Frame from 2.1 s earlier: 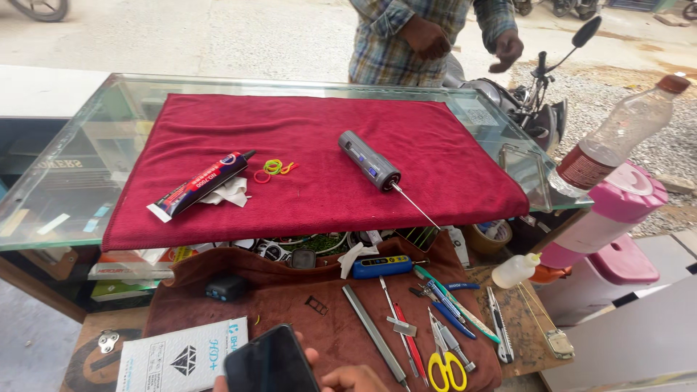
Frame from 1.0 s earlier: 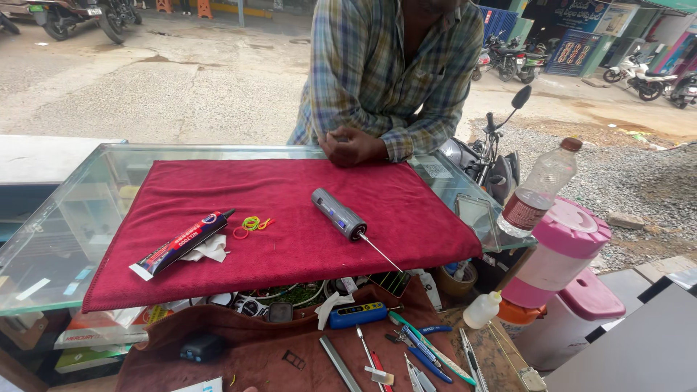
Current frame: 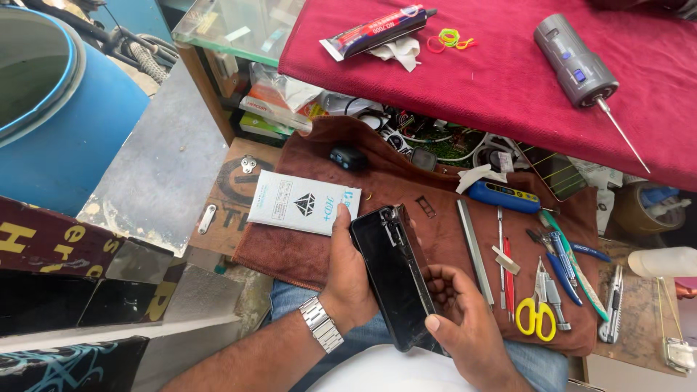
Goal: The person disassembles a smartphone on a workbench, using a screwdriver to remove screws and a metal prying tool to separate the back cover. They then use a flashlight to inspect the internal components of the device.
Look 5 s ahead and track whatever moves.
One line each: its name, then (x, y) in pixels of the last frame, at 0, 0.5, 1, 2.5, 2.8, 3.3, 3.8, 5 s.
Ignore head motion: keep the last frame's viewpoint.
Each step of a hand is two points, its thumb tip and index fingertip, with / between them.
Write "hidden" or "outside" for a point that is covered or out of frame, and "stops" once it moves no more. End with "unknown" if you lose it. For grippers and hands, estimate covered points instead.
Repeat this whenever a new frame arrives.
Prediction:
black smartphone body: (390, 278) (385, 284) (392, 273) (394, 271) (389, 268) (390, 254) (404, 240) (406, 235)
small silver screwdriver: (555, 302) (555, 302) (555, 302) (555, 302) (555, 302) (555, 302) (555, 302) (501, 252)
left hand: (339, 207)/(409, 224) (333, 211)/(397, 221) (379, 229)/(395, 222) (348, 213)/(403, 223) (333, 211)/(394, 229) (393, 220)/(397, 209) (413, 237)/(428, 204) (390, 262)/(407, 203)
right hand: (428, 314)/(422, 271) (445, 319)/(421, 279) (387, 335)/(420, 276) (409, 319)/(416, 271) (392, 318)/(418, 268) (423, 287)/(416, 266) (547, 307)/(565, 293) (482, 258)/(516, 231)

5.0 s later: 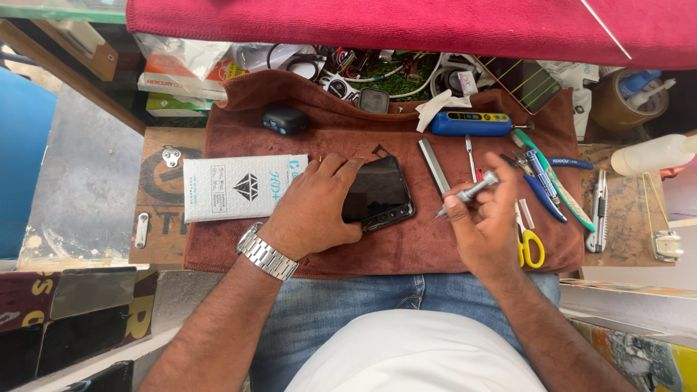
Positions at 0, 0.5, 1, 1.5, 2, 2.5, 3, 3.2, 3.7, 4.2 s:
black smartphone body: (365, 196) (363, 192) (360, 191) (365, 199) (364, 194) (367, 200) (372, 205) (361, 195) (366, 217) (368, 224)
black phone back cover: hidden hidden hidden hidden hidden hidden hidden hidden (371, 216) (376, 195)
small silver screwdriver: (470, 193) (407, 230) (411, 222) (468, 196) (479, 197) (488, 200) stops
left hand: (353, 230)/(357, 158) (355, 228)/(350, 157) (355, 230)/(350, 158) (353, 237)/(357, 165) (355, 232)/(354, 160) (359, 236)/(362, 162) (360, 244)/(370, 171) (355, 211)/(348, 187) (357, 203)/(357, 190) (360, 217)/(354, 188)
right hand: (453, 201)/(485, 161) (394, 232)/(394, 209) (397, 225)/(402, 223) (486, 158)/(469, 162) (487, 185)/(496, 177) (487, 193)/(512, 166) (491, 196)/(512, 172) stops

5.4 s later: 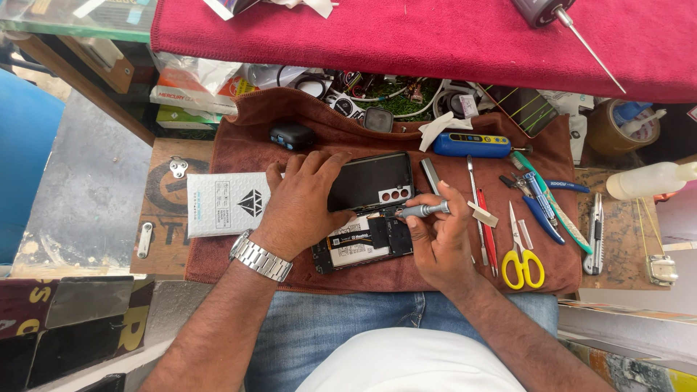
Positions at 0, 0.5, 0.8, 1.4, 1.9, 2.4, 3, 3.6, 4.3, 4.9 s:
black phone back cover: (359, 184) (359, 184) (361, 183) (366, 187) (335, 162) (330, 158) (355, 178) (366, 178) (375, 181) (370, 177)
small silver screwdriver: (420, 210) (409, 231) (410, 239) (501, 218) (525, 244) (475, 217) (413, 182) (522, 206) (516, 216) (516, 216)
long grey pen-style electric screwdriver: (432, 180) (432, 180) (432, 180) (432, 180) (432, 180) (432, 180) (432, 180) (432, 180) (432, 180) (455, 207)
small black phone bracket strip: (420, 190) (420, 190) (420, 190) (420, 190) (420, 190) (410, 183) (399, 175) (388, 168) stops
left hand: (349, 222)/(344, 155) (351, 224)/(343, 156) (351, 224)/(343, 155) (360, 225)/(359, 162) (341, 196)/(316, 126) (336, 193)/(312, 126) (362, 213)/(351, 141) (356, 212)/(352, 152) (357, 216)/(352, 146) (378, 266)/(383, 204)
right hand: (410, 223)/(437, 188) (402, 245)/(419, 237) (412, 256)/(420, 251) (482, 232)/(505, 227) (525, 223)/(537, 208) (398, 190)/(410, 182) (386, 189)/(387, 177) (536, 173)/(544, 163) (511, 185)/(520, 163) (452, 235)/(460, 206)

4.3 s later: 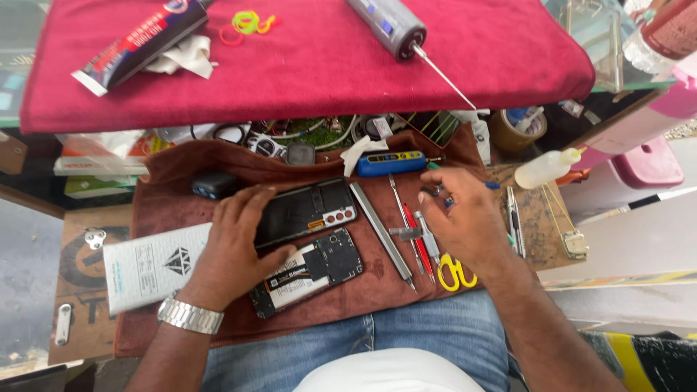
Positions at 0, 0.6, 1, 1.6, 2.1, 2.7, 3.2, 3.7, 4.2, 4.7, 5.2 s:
long grey pen-style electric screwdriver: (382, 234) (382, 224) (472, 209) (449, 221) (414, 230) (405, 234) (404, 234) (392, 233) (381, 232) (384, 235) (360, 236)
left hand: (291, 251)/(272, 186) (321, 295)/(315, 234) (338, 287)/(327, 225) (353, 284)/(339, 228) (357, 287)/(339, 235) (356, 286)/(341, 237) (359, 287)/(354, 251) (359, 288)/(354, 250) (358, 288)/(353, 248) (358, 286)/(353, 245) (345, 277)/(346, 240)
right hand: (422, 195)/(425, 174) (388, 248)/(391, 219) (471, 225)/(455, 195) (434, 231)/(435, 212) (393, 245)/(403, 219) (387, 249)/(395, 224) (387, 249)/(393, 224) (372, 250)/(378, 231) (367, 255)/(368, 235) (362, 250)/(369, 236) (348, 252)/(351, 236)

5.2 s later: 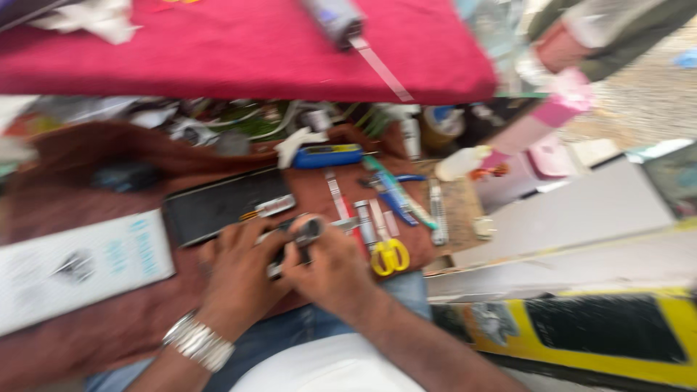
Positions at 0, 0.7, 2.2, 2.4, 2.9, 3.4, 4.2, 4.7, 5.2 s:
long grey pen-style electric screwdriver: (305, 233) (310, 238) (354, 222) (355, 222) (355, 224) (376, 234) (373, 242) (372, 246) (357, 250)
left hand: (288, 278)/(288, 239) (290, 283)/(288, 239) (295, 264)/(296, 246) (296, 261)/(296, 245) (293, 261)/(297, 245) (303, 256)/(303, 248) (244, 217)/(236, 212) (237, 218)/(235, 209) (236, 218)/(233, 210)
right hand: (292, 251)/(296, 233) (298, 252)/(304, 233) (326, 241)/(326, 227) (326, 240)/(326, 227) (325, 242)/(326, 229) (342, 246)/(346, 227) (345, 254)/(350, 235) (343, 256)/(347, 239) (330, 263)/(331, 250)

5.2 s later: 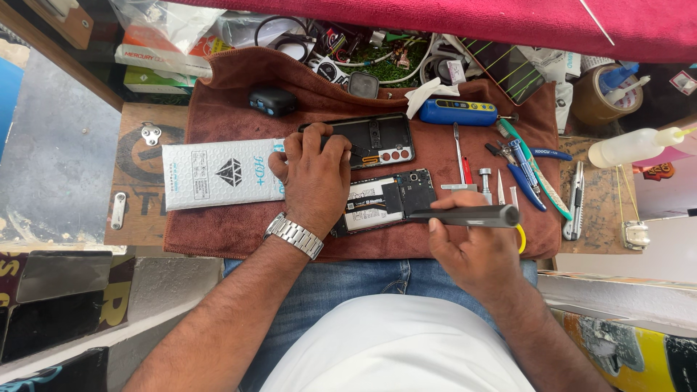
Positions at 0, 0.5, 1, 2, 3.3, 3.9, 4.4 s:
long grey pen-style electric screwdriver: (468, 217) (458, 210) (460, 214) (476, 212) (536, 209) (517, 213) (488, 202)
left hand: (347, 157)/(346, 149) (348, 157)/(345, 147) (348, 156)/(345, 146) (358, 162)/(357, 150) (408, 216)/(399, 215) (409, 219)/(402, 218) (408, 218)/(401, 210)
right hand: (435, 223)/(440, 209) (423, 217)/(433, 207) (424, 219)/(431, 209) (435, 216)/(442, 203) (501, 207)/(514, 196) (480, 215)/(489, 199) (456, 207)/(468, 197)

